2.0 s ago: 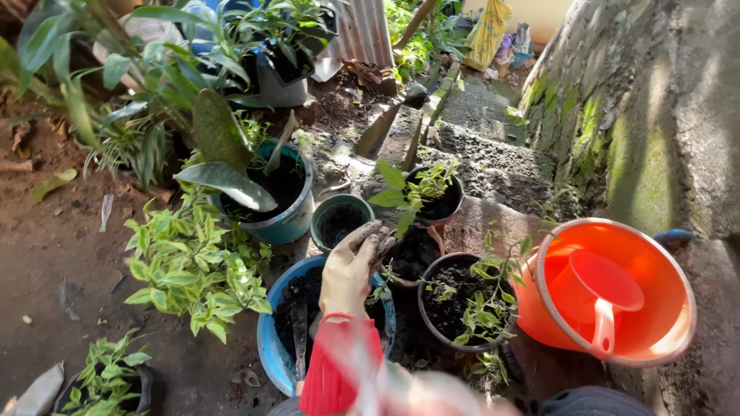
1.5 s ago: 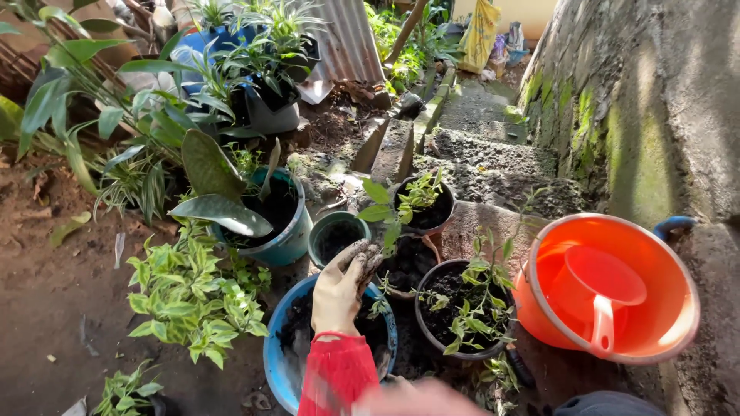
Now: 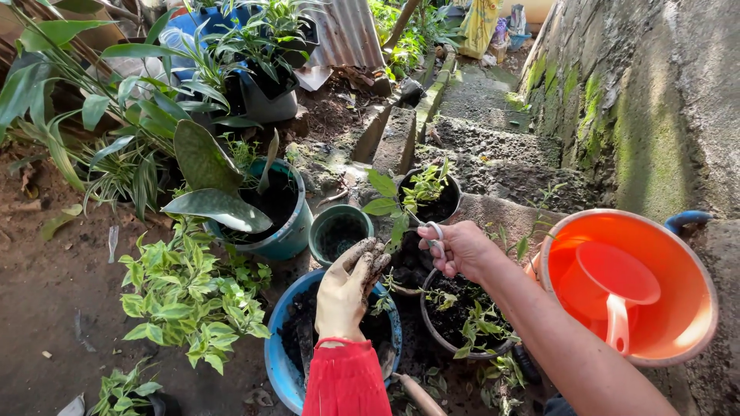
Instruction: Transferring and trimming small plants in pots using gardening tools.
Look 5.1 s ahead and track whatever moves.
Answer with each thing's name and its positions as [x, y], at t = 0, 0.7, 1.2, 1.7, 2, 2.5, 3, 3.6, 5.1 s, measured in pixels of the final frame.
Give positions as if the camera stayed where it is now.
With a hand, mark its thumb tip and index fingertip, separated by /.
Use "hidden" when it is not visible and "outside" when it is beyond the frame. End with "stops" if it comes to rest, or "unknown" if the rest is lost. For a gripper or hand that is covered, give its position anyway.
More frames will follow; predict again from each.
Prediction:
scissors with pale green and white handles: [431, 235] [458, 204] [479, 196] [488, 214] [491, 211] [483, 213] [455, 229] [426, 241] [405, 269]
right hand: [422, 229]/[426, 245] [452, 203]/[449, 217] [480, 194]/[468, 215] [486, 218]/[484, 238] [489, 217]/[488, 237] [483, 222]/[484, 242] [461, 235]/[467, 259] [425, 246]/[430, 260] [410, 283]/[428, 276]

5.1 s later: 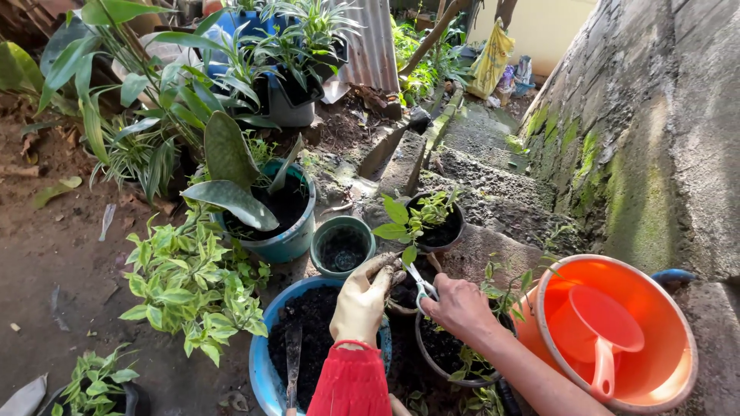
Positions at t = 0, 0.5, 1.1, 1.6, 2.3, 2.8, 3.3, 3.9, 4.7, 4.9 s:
scissors with pale green and white handles: [421, 284] [420, 285] [421, 282] [424, 287] [459, 253] [437, 257] [427, 271] [448, 259] [623, 281] [639, 282]
right hand: [426, 299]/[442, 294] [424, 299]/[443, 293] [426, 297]/[441, 291] [431, 305]/[449, 297] [454, 258]/[460, 275] [436, 265]/[443, 277] [429, 280]/[438, 292] [451, 271]/[456, 282] [641, 291]/[600, 297] [649, 297]/[613, 299]

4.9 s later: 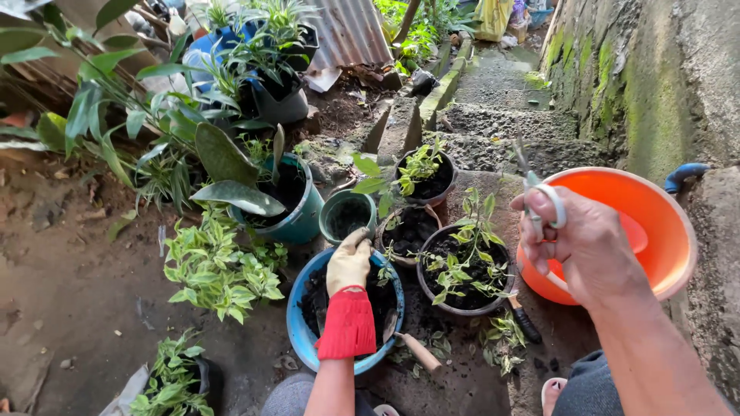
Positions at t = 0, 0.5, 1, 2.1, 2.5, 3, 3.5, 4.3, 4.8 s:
scissors with pale green and white handles: [534, 186] [524, 188] [510, 193] [497, 196] [499, 197] [498, 196] [494, 198] [504, 192] [532, 187]
left hand: [367, 241]/[368, 231] [392, 224]/[394, 220] [396, 208]/[388, 202] [394, 205]/[388, 208] [390, 208]/[387, 208] [388, 205]/[387, 202] [392, 208]/[389, 207] [378, 187]/[372, 187] [348, 208]/[346, 208]
right hand: [540, 197]/[520, 208] [531, 208]/[516, 208] [524, 214]/[510, 211] [506, 216]/[495, 217] [506, 215]/[500, 216] [503, 214]/[497, 215] [504, 213]/[498, 217] [511, 209]/[499, 215] [538, 194]/[522, 208]

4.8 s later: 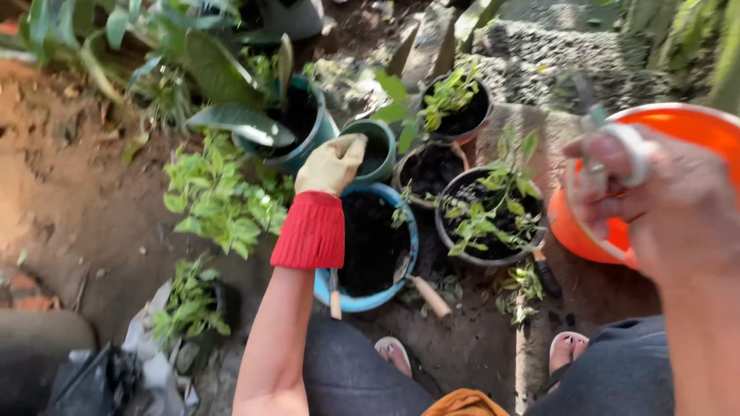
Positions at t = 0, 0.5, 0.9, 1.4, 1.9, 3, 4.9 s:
scissors with pale green and white handles: [601, 129] [662, 106] [698, 102] [704, 118] [718, 118] [516, 233] hidden
small green plastic pot: [370, 150] [370, 150] [370, 150] [370, 150] [370, 150] [370, 150] [350, 155]
left hand: [365, 142]/[363, 142] [309, 174]/[326, 166] [304, 171]/[322, 162] [316, 165]/[334, 159] [327, 161]/[342, 158] [288, 173]/[306, 163] [319, 161]/[310, 163]
right hand: [610, 138]/[580, 156] [682, 121]/[643, 154] [725, 130]/[675, 158] [729, 127]/[670, 144] [738, 134]/[665, 150] [522, 260]/[509, 222] unknown

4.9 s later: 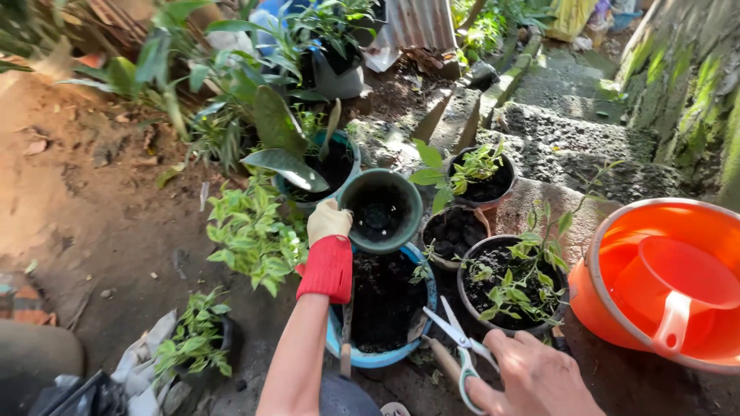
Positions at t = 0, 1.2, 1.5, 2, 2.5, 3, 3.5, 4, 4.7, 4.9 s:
scissors with pale green and white handles: hidden [443, 374] [449, 375] [462, 370] [448, 366] [494, 370] [654, 352] [594, 366] [576, 334] [573, 333]
small green plastic pot: [379, 210] [357, 312] [353, 323] [359, 274] [357, 251] [366, 265] [375, 272] [374, 278] [366, 282] [367, 287]
left hand: [347, 212]/[338, 213] [316, 292]/[319, 284] [313, 297]/[317, 293] [314, 272]/[307, 263] [311, 261]/[297, 247] [329, 259]/[318, 254] [343, 262]/[331, 250] [345, 268]/[334, 250] [332, 273]/[325, 256] [327, 274]/[327, 262]

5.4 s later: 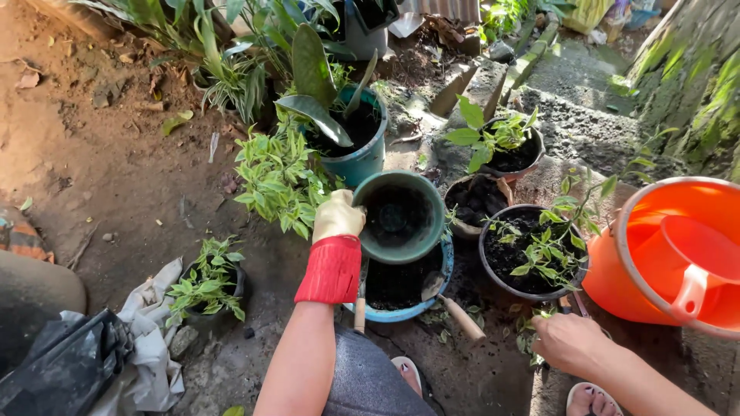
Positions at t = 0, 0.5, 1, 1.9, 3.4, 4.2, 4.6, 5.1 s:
small green plastic pot: [399, 216] [405, 188] [423, 203] [421, 222] [415, 223] [445, 188] [435, 221] [457, 223]
garden trowel with wooden handle: [447, 304] [447, 304] [447, 304] [447, 304] [465, 295] [469, 259] [472, 233] [464, 227]
left hand: [360, 208]/[349, 199] [364, 190]/[347, 184] [379, 201]/[364, 193] [383, 206]/[370, 197] [376, 211]/[366, 208] [391, 195]/[376, 195] [390, 216]/[378, 211] [410, 227]/[403, 206]
right hand: [543, 345]/[548, 334] [499, 264]/[504, 250] [481, 220]/[487, 208] [406, 343]/[409, 294] [470, 316]/[487, 314] unknown

